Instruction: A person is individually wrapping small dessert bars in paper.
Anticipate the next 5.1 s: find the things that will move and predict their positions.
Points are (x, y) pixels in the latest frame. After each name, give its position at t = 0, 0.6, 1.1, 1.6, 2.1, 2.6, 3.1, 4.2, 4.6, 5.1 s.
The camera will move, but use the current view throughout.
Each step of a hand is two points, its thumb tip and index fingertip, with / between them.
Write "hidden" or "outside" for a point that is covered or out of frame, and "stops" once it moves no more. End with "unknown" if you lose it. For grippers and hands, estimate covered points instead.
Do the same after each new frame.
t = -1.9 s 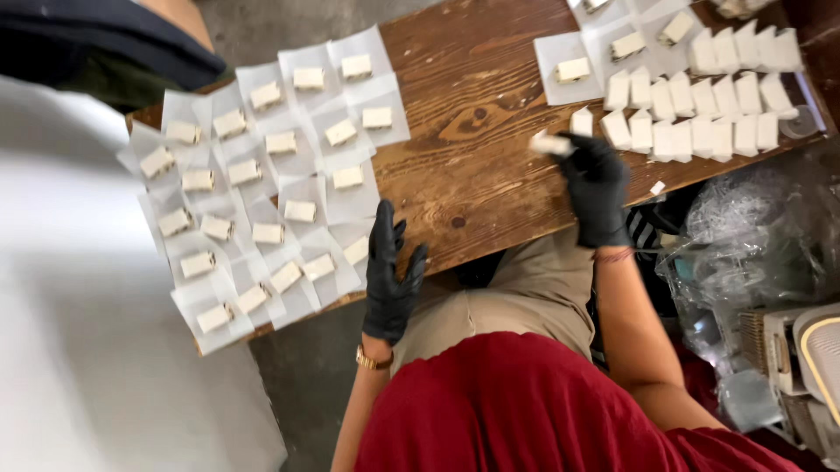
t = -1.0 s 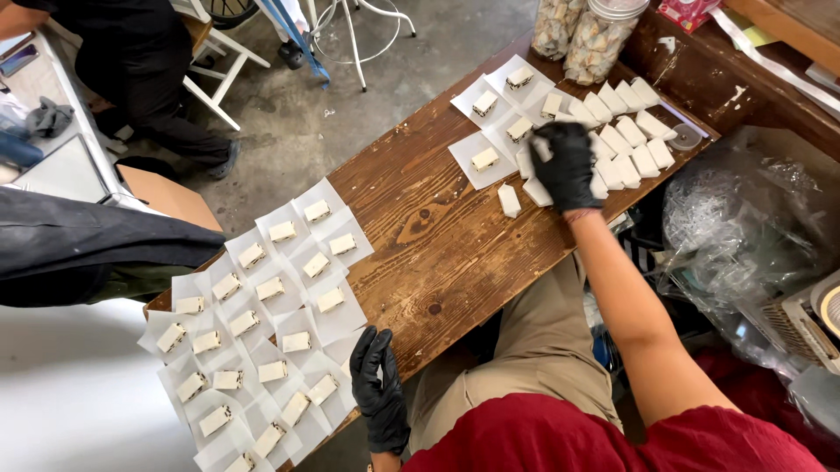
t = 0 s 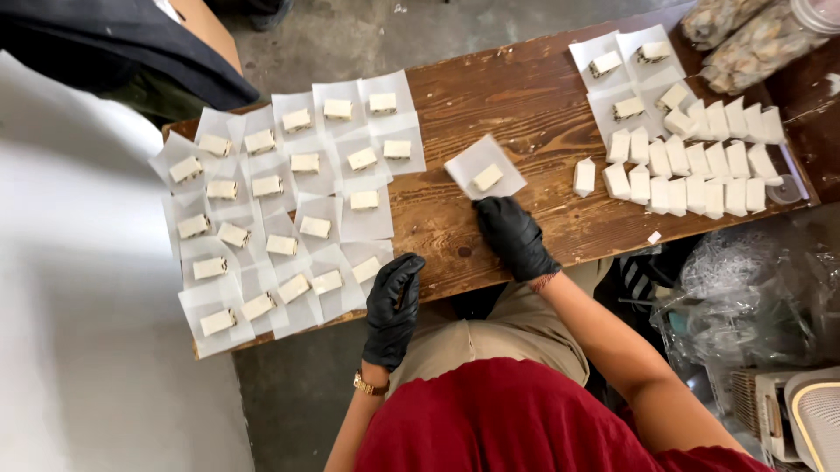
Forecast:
dessert bar with paper wrapper: (487, 177) (467, 232) (470, 242) (472, 257) (472, 253) (475, 251) (471, 248) (444, 272) (475, 245) (453, 248)
left hand: (415, 276)/(416, 256) (411, 274)/(410, 253) (432, 251)/(432, 231) (475, 264)/(472, 217) (481, 255)/(469, 210) (479, 247)/(469, 208) (469, 236)/(447, 191) (453, 281)/(444, 273) (467, 238)/(468, 228) (454, 259)/(461, 239)
right hand: (481, 216)/(482, 208) (498, 240)/(491, 233) (483, 291)/(469, 285) (498, 266)/(495, 264) (491, 244)/(497, 244) (492, 235)/(495, 236) (465, 263)/(465, 244) (450, 296)/(444, 263) (461, 260)/(461, 214) (464, 255)/(462, 239)

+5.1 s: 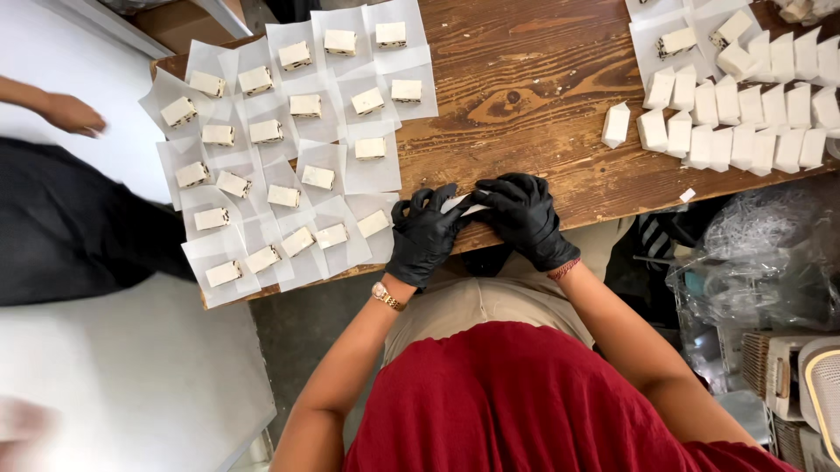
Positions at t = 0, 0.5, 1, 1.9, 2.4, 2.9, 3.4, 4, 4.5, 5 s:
dessert bar with paper wrapper: (463, 206) (470, 203) (479, 201) (471, 206) (472, 207) (464, 208) (463, 210) (452, 220) (470, 245) (479, 238)
left hand: (463, 217)/(472, 196) (484, 213)/(467, 173) (475, 214)/(475, 189) (475, 212)/(475, 193) (477, 216)/(469, 186) (468, 213)/(461, 184) (479, 218)/(460, 180) (470, 215)/(460, 192) (477, 232)/(489, 221) (474, 217)/(479, 202)
right hand: (474, 213)/(473, 196) (482, 213)/(472, 200) (495, 212)/(487, 199) (482, 200)/(484, 193) (479, 195)/(476, 185) (470, 233)/(470, 190) (479, 209)/(488, 194) (478, 223)/(481, 210) (480, 221)/(497, 220) (491, 200)/(542, 186)

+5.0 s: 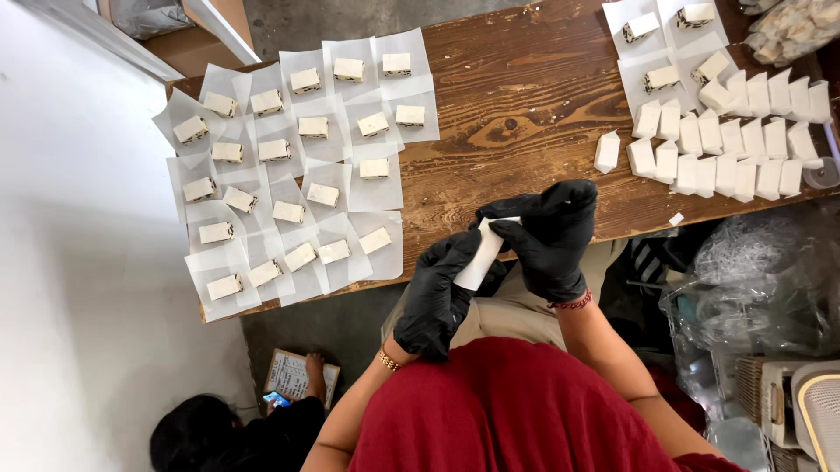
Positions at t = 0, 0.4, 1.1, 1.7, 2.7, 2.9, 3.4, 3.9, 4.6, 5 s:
dessert bar with paper wrapper: (480, 256) (461, 252) (463, 214) (479, 225) (480, 218) (480, 219) (474, 235) (467, 243) (470, 261) (461, 262)
left hand: (475, 236)/(480, 222) (452, 241)/(453, 226) (480, 239)/(469, 220) (484, 235)/(473, 207) (483, 236)/(475, 196) (473, 225)/(468, 196) (471, 232)/(472, 210) (476, 229)/(463, 210) (465, 234)/(454, 208) (448, 235)/(448, 206)
right hand: (493, 219)/(541, 207) (479, 222)/(489, 205) (464, 221)/(506, 158) (462, 221)/(455, 188) (492, 228)/(487, 212) (491, 225)/(493, 206) (487, 245)/(490, 239) (484, 254)/(476, 241) (476, 254)/(490, 210) (471, 252)/(467, 241)

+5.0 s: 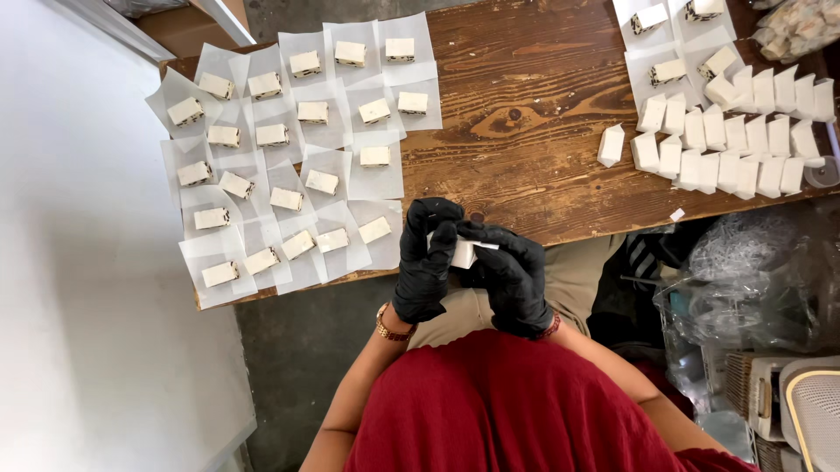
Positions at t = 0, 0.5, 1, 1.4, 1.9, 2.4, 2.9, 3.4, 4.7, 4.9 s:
dessert bar with paper wrapper: (462, 252) (480, 231) (467, 238) (472, 245) (469, 234) (449, 197) (460, 192) (492, 211) hidden hidden
left hand: (450, 224)/(449, 195) (499, 219)/(474, 176) (476, 249)/(447, 218) (484, 256)/(467, 225) (491, 253)/(473, 221) (496, 234)/(477, 198) (494, 217)/(472, 178) (516, 214)/(493, 164) (436, 229)/(436, 210) (436, 233)/(436, 212)
right hand: (473, 241)/(468, 230) (502, 218)/(497, 217) (465, 226)/(471, 214) (481, 220)/(479, 216) (486, 222)/(481, 207) (467, 233)/(455, 200) (478, 235)/(477, 201) (493, 212)/(505, 181) (742, 113)/(762, 113) (811, 106)/outside

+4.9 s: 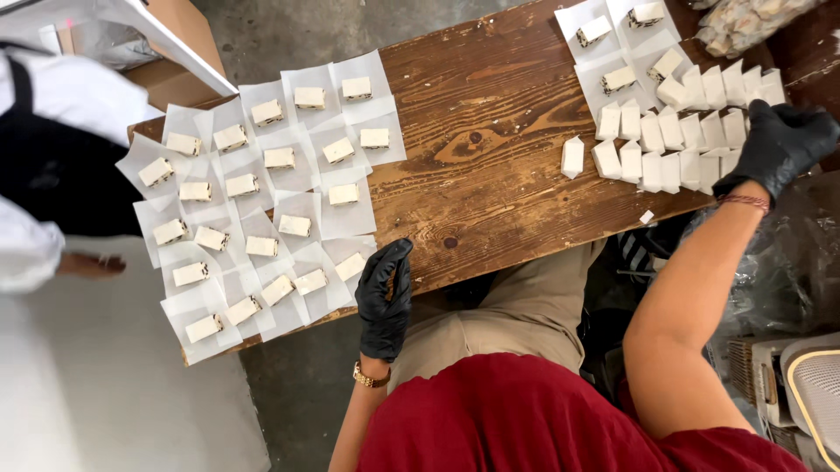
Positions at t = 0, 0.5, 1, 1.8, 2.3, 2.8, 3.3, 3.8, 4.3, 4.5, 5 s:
dessert bar with paper wrapper: hidden (811, 109) (772, 127) stops
dessert bar with paper wrapper: (593, 30) (593, 30) (593, 30) (593, 29) (540, 47) (423, 198) (435, 216) (456, 244) (457, 240) (452, 231) (457, 236)
left hand: (406, 265)/(403, 246) (412, 259)/(410, 241) (419, 259)/(417, 242) (412, 265)/(407, 247) (386, 272)/(383, 256) (384, 270)/(378, 255) (419, 248)/(413, 224) (469, 256)/(466, 217) (464, 243)/(460, 214) (462, 236)/(457, 209) (466, 244)/(463, 212)
right hand: (761, 98)/(792, 115) (804, 112)/(828, 114) (770, 132)/(775, 139) (565, 49)/(580, 49) (536, 67)/(540, 72) (454, 208)/(451, 203) (457, 273)/(446, 250) (475, 282)/(463, 280) (484, 269)/(478, 270) stops

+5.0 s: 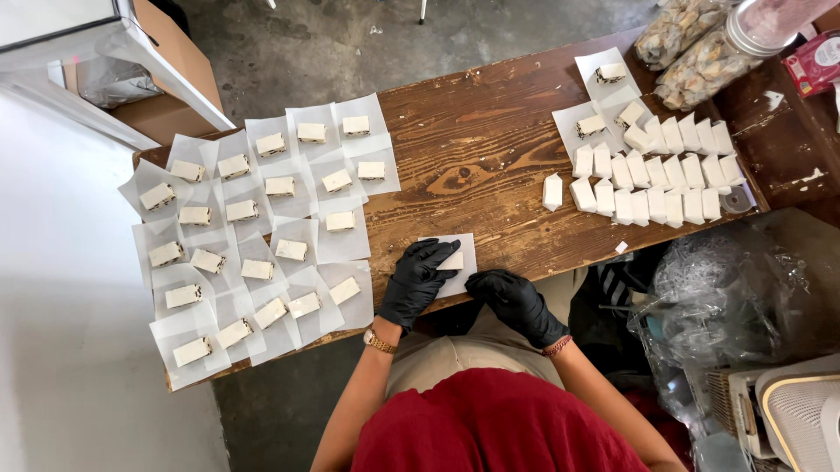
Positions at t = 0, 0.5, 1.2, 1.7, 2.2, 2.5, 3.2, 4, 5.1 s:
left hand: (458, 270)/(455, 240) (461, 271)/(458, 241) (451, 260)/(449, 237) (459, 271)/(450, 250) (464, 273)/(451, 245) (461, 268)/(451, 240) (455, 259)/(441, 225) (455, 256)/(430, 216) (455, 250)/(444, 227)
right hand: (476, 289)/(471, 290) (472, 289)/(469, 291) (472, 273)/(470, 276) (464, 258)/(464, 253) (464, 250)/(466, 246) (466, 245)/(469, 239) (469, 242)/(470, 239) (470, 239)/(471, 234) (452, 272)/(443, 253)

